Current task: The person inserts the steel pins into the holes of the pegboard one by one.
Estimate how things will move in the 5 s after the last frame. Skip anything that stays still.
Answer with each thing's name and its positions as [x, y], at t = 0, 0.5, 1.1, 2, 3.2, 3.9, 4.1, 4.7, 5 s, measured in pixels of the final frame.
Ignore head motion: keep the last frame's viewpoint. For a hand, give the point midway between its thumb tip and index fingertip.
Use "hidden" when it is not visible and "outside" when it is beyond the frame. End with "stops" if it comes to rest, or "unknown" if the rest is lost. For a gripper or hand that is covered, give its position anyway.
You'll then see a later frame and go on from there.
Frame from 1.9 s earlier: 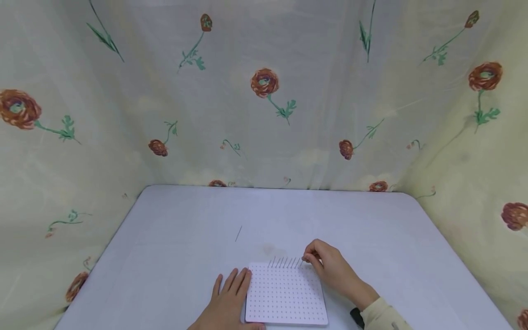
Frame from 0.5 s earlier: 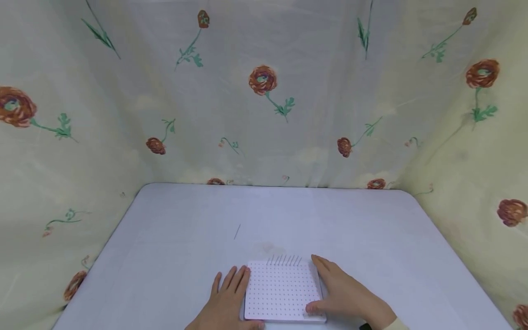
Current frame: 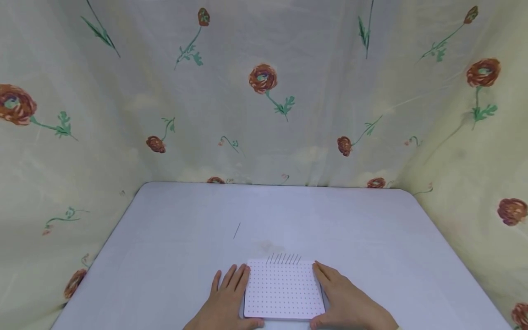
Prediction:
thin steel pin: [237, 230] [237, 230] [237, 230] [241, 226] [278, 232] stops
left hand: [261, 285] [255, 267] [239, 228] [244, 226] [280, 228] [258, 229] [256, 258] [264, 284] [265, 284]

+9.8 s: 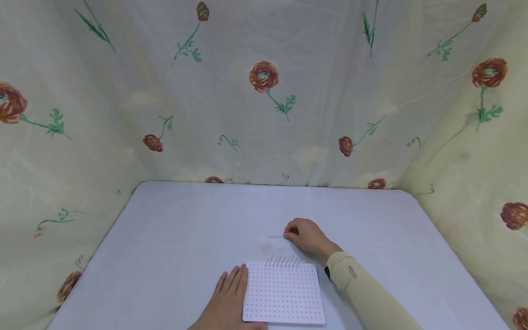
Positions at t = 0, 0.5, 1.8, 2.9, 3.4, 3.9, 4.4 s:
thin steel pin: [276, 237] [291, 227] [317, 243] [304, 260] stops
right hand: [289, 231] [302, 223] [323, 231] [311, 249] [309, 250] stops

